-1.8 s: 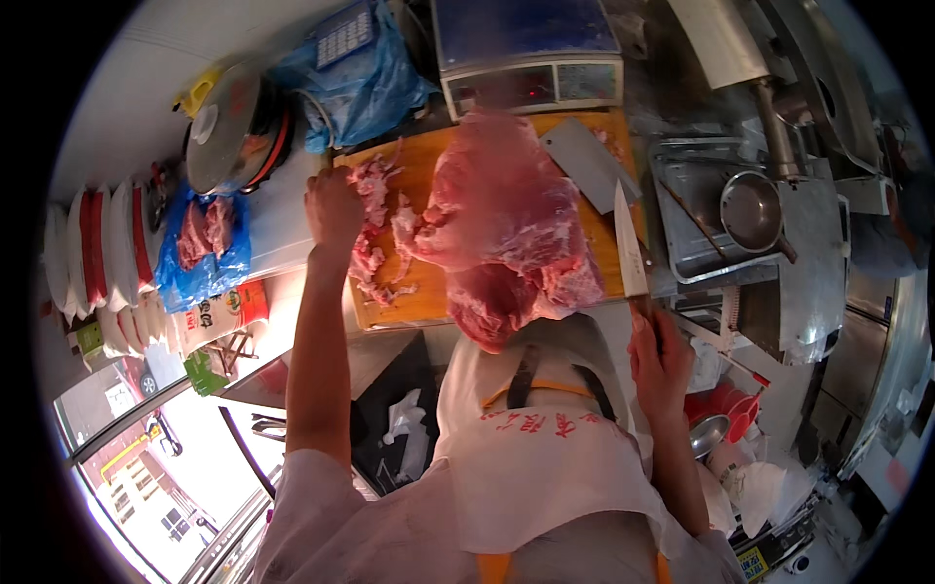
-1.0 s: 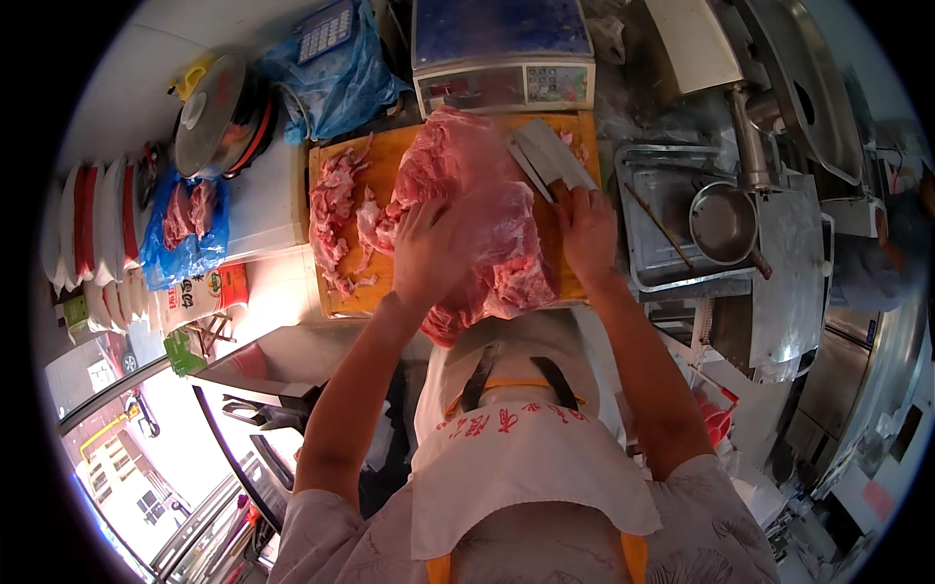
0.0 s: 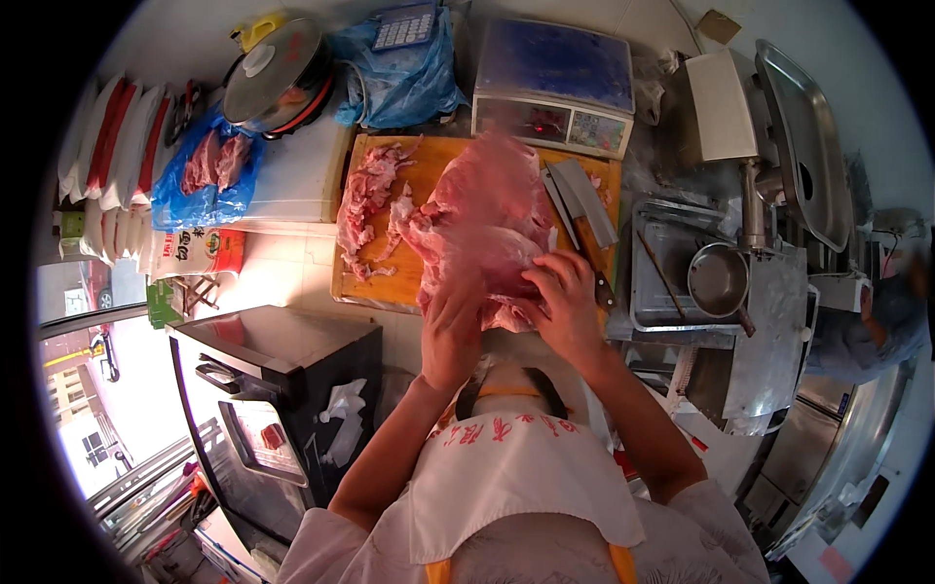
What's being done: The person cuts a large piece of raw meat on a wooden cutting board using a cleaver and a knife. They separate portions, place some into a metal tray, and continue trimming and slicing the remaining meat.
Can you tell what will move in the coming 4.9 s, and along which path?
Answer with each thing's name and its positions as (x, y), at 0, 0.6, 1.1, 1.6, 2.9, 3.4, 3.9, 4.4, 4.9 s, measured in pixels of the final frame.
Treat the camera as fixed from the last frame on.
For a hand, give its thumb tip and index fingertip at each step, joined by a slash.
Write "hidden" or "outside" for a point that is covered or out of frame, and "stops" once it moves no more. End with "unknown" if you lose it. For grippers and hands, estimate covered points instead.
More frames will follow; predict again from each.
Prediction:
long cut of raw pork: (479, 260) (444, 261) (448, 267) (334, 342) (209, 393) (238, 431) (244, 428) (238, 427) (238, 435)
left hand: (472, 314)/(485, 288) (484, 272)/(493, 268) (471, 290)/(472, 268) (387, 364)/(383, 324) (201, 437)/(205, 416) (247, 476)/(244, 464) (256, 463)/(254, 463) (253, 468)/(247, 464) (237, 409)/(244, 395)
right hand: (529, 303)/(528, 260) (512, 311)/(493, 267) (507, 318)/(508, 275) (425, 349)/(420, 285) (227, 361)/(240, 376) (218, 408)/(228, 423) (233, 399)/(232, 391) (257, 378)/(260, 371) (217, 374)/(216, 382)

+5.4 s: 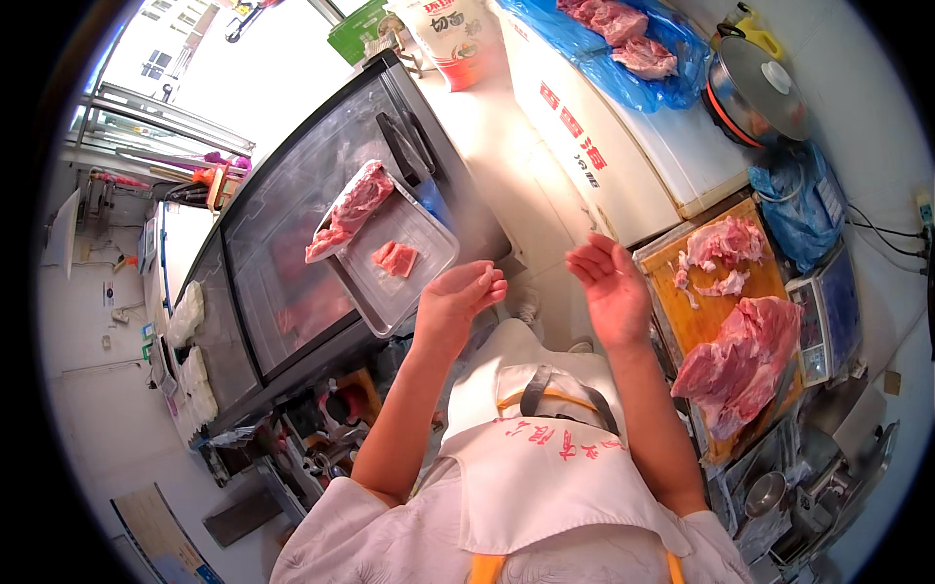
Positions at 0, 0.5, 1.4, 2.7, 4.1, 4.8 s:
left hand: (485, 274)/(490, 265) (465, 227)/(472, 216) (641, 273)/(643, 261) (703, 301)/(706, 295) (723, 263)/(725, 263) (688, 488)/(691, 495)
right hand: (624, 249)/(595, 238) (654, 295)/(634, 286) (655, 298)/(665, 280) (752, 460)/(754, 454) (726, 437)/(726, 434) (690, 515)/(691, 512)

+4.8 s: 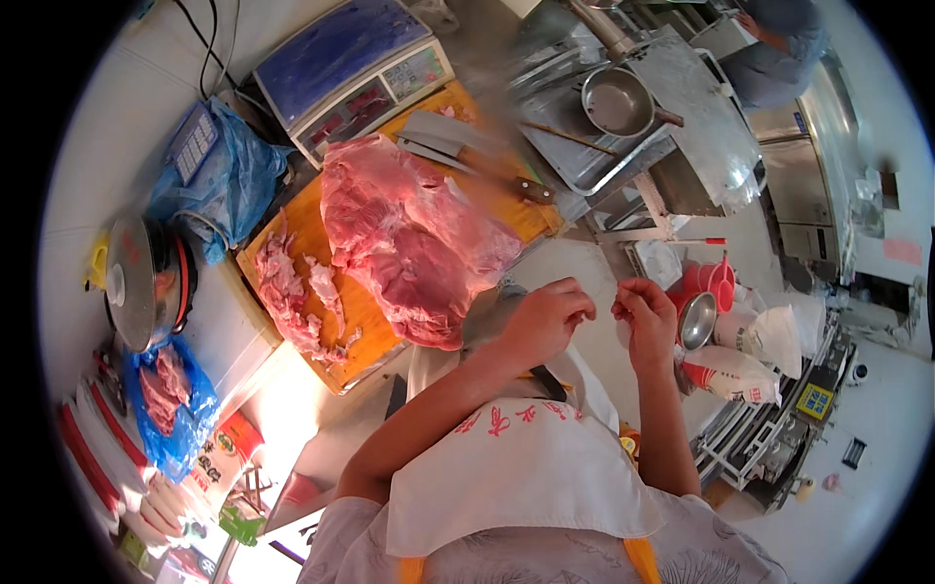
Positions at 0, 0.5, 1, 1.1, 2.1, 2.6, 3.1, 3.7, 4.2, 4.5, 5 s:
left hand: (577, 317)/(588, 311) (480, 296)/(485, 276) (423, 309)/(389, 308) (422, 309)/(393, 309) (442, 297)/(391, 312) (422, 302)/(417, 296) (421, 297)/(414, 290) (442, 231)/(426, 217) (437, 208)/(435, 197) (427, 223)/(422, 217) (473, 242)/(458, 231)
right hand: (622, 290)/(620, 284) (546, 237)/(546, 225) (458, 253)/(472, 204) (456, 252)/(473, 206) (465, 239)/(483, 199) (456, 231)/(461, 220) (465, 236)/(474, 215) (505, 185)/(505, 162) (490, 182)/(494, 161) (493, 176)/(496, 154) (488, 187)/(491, 168)

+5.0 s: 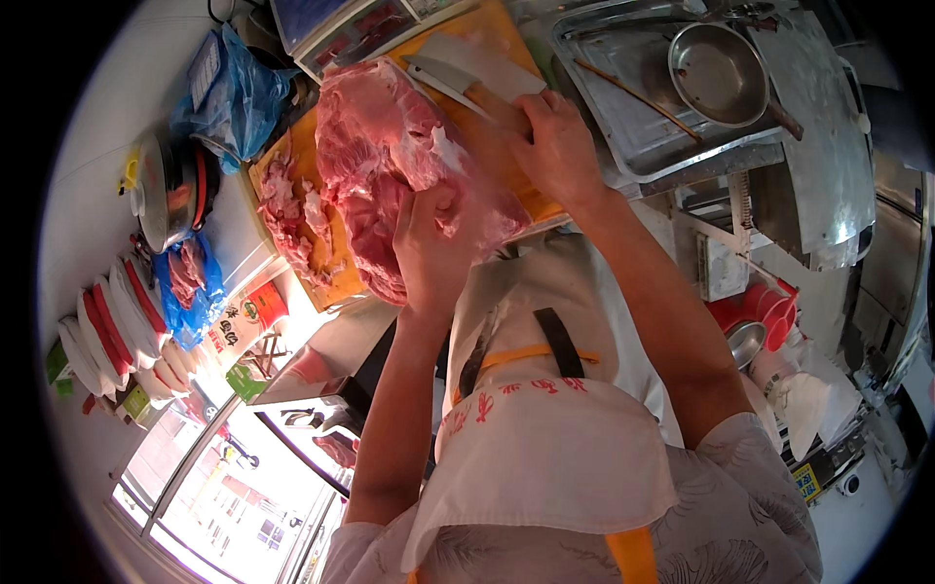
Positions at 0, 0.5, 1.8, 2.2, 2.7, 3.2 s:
pointed knife with wooden handle: (484, 102) (478, 101) (589, 209) (570, 267) (529, 258) (487, 250)
large slab of raw pork: (405, 178) (403, 187) (412, 184) (409, 188) (420, 204) (427, 212)
left hand: (467, 206)/(449, 189) (477, 227)/(469, 218) (473, 236)/(468, 225) (480, 219)/(479, 207) (467, 220)/(470, 213) (467, 220)/(470, 211)
right hand: (513, 137)/(522, 114) (511, 140)/(522, 113) (585, 277)/(573, 254) (552, 324)/(548, 301) (514, 314)/(511, 295) (495, 288)/(489, 293)

